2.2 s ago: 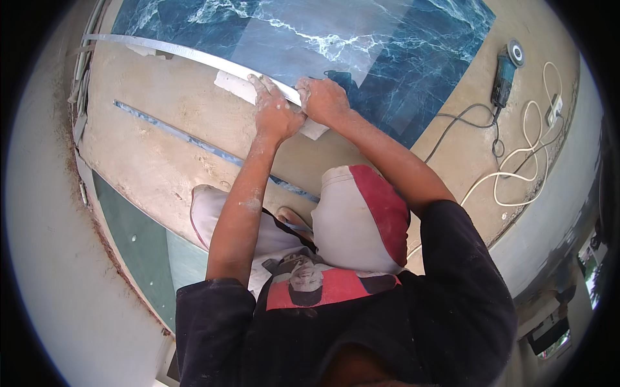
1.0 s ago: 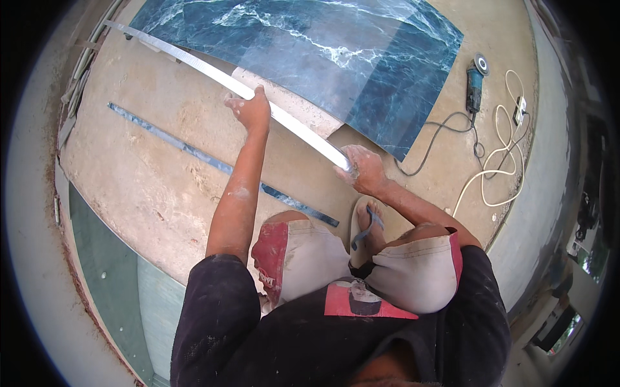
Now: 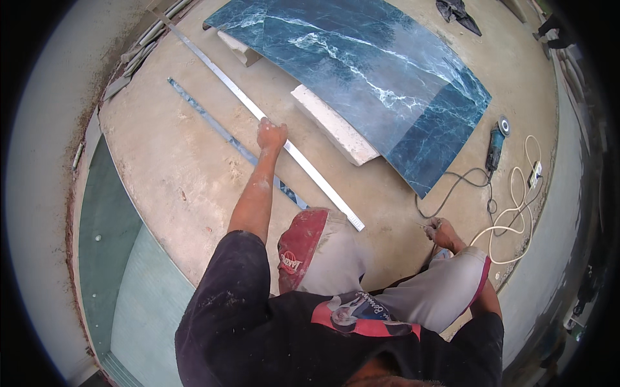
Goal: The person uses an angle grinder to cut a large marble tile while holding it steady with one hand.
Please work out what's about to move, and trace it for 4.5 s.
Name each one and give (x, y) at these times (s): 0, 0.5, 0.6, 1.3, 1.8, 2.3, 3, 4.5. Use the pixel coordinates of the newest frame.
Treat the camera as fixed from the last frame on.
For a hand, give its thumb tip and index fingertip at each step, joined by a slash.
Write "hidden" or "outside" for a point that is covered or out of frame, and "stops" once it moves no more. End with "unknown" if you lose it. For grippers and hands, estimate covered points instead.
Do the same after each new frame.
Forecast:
long silver metal straightedge: (263, 119) (326, 178) stops
teal corded angle grinder: (496, 144) (496, 144) (500, 148) (512, 156) (587, 211) (540, 207) (486, 201) (461, 207)
left hand: (283, 124)/(266, 120) (332, 120)/(318, 111) (338, 127)/(322, 117) (400, 219)/(389, 210) (453, 219)/(444, 196) (507, 227)/(502, 214) (484, 227)/(471, 214) (481, 221)/(457, 216)
right hand: (425, 229)/(428, 232) (493, 175)/(498, 177) (492, 159)/(495, 165) (500, 161)/(498, 161) (581, 206)/(585, 192) (526, 205)/(525, 189) (471, 198)/(471, 184) (450, 211)/(451, 190)

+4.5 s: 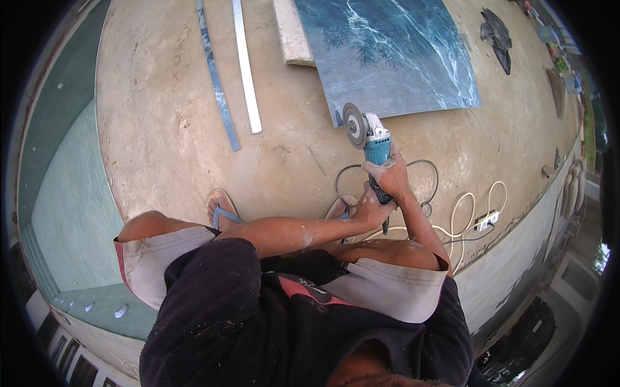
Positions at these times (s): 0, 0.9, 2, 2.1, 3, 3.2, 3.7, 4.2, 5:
teal corded angle grinder: (377, 152) (376, 151) (374, 146) (374, 145) (372, 140) (372, 138) (371, 134) (369, 129) (368, 119)
left hand: (400, 202)/(375, 183) (400, 202)/(373, 183) (395, 196)/(371, 178) (395, 195)/(371, 177) (394, 189)/(369, 172) (393, 187)/(369, 171) (393, 182)/(372, 164) (392, 178)/(368, 163) (392, 168)/(367, 156)
right hand: (365, 164)/(380, 146) (365, 164)/(380, 146) (362, 159)/(380, 141) (362, 158)/(381, 140) (363, 152)/(377, 137) (362, 150)/(377, 134) (361, 146)/(377, 129) (359, 141)/(376, 126) (357, 131)/(374, 117)

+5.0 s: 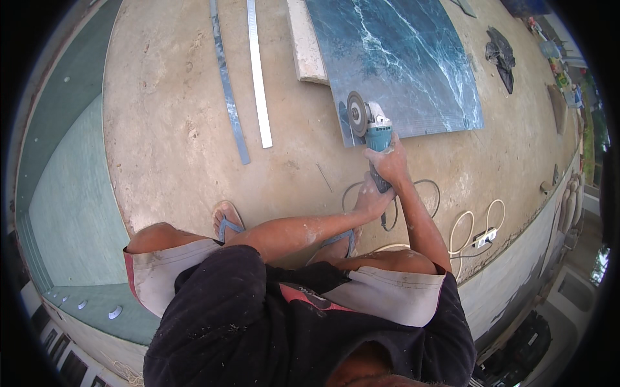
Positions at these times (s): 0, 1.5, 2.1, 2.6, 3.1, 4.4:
teal corded angle grinder: (378, 139) (373, 124) (372, 117) (370, 111) (370, 105) (365, 92)
left hand: (399, 188)/(375, 175) (394, 171)/(373, 163) (393, 165)/(371, 157) (392, 159)/(373, 154) (390, 156)/(373, 149) (389, 152)/(372, 149)
right hand: (368, 151)/(384, 138) (363, 135)/(381, 121) (362, 129)/(381, 115) (360, 122)/(380, 109) (359, 117)/(377, 104) (355, 102)/(375, 90)

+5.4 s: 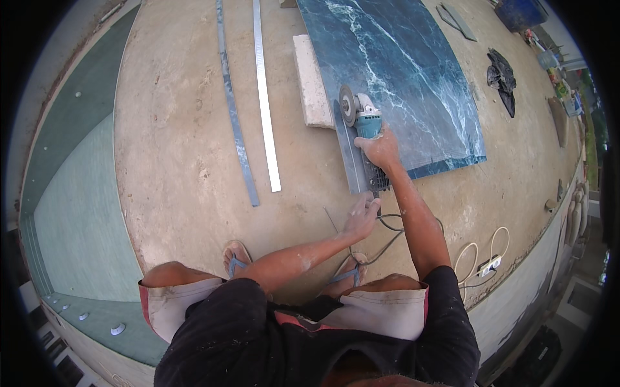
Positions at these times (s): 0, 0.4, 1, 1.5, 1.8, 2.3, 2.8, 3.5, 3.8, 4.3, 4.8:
teal corded angle grinder: (368, 129) (367, 125) (367, 119) (364, 116) (364, 114) (363, 110) (363, 107) (360, 100) (360, 98) (359, 94) (358, 88)
left hand: (377, 200)/(371, 202) (339, 185)/(329, 175) (319, 182)/(308, 165) stops
right hand: (358, 140)/(377, 125) (358, 137)/(375, 123) (356, 130)/(375, 118) (355, 127)/(373, 114) (355, 125)/(371, 113) (354, 121)/(370, 109) (354, 118)/(370, 106) (351, 110)/(370, 101) (350, 108)/(370, 98) (349, 105)/(369, 95) (348, 99)/(368, 91)

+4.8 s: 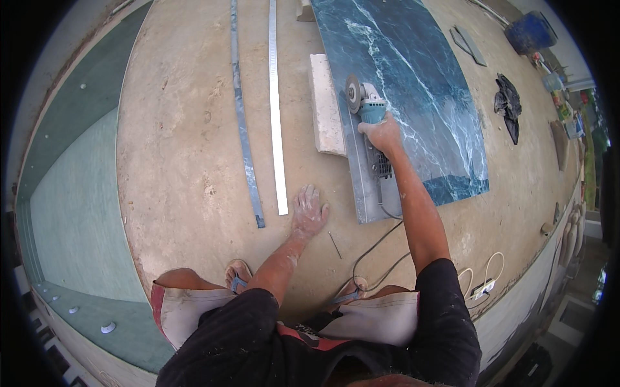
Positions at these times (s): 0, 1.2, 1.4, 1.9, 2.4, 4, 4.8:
teal corded angle grinder: (372, 115) (370, 107) (371, 104) (369, 99) (369, 94) outside (392, 43)
left hand: (327, 207)/(315, 189) (327, 207)/(316, 190) (327, 207)/(316, 191) (327, 208)/(316, 192) (328, 209)/(317, 191) (406, 244)/(401, 219) (411, 175)/(401, 189)
right hand: (362, 127)/(381, 118) (361, 118)/(380, 109) (360, 115)/(379, 107) (359, 110)/(377, 102) (359, 105)/(377, 97) outside (382, 46)/(392, 47)

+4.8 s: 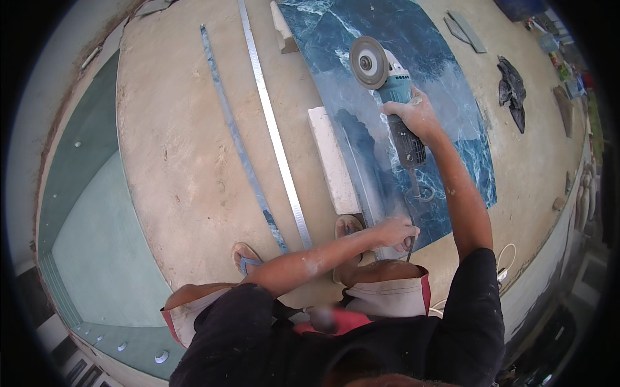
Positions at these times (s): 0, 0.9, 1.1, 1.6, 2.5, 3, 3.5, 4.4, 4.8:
teal corded angle grinder: (395, 95) (376, 147) (376, 147) (377, 147) (375, 147) (375, 144) (373, 141) (371, 134) (370, 131)
left hand: (419, 229)/(410, 239) (397, 225)/(382, 217) (398, 220)/(382, 216) (398, 218)/(383, 215) (397, 216)/(382, 214) (397, 215)/(384, 214) (397, 212)/(384, 213) (396, 210)/(384, 206) (395, 204)/(382, 202)
right hand: (386, 107)/(395, 95) (368, 157)/(383, 138) (367, 158)/(383, 137) (368, 158)/(388, 139) (368, 159)/(387, 139) (366, 156)/(386, 136) (366, 152)/(383, 133) (362, 147)/(382, 128) (362, 144)/(380, 124)

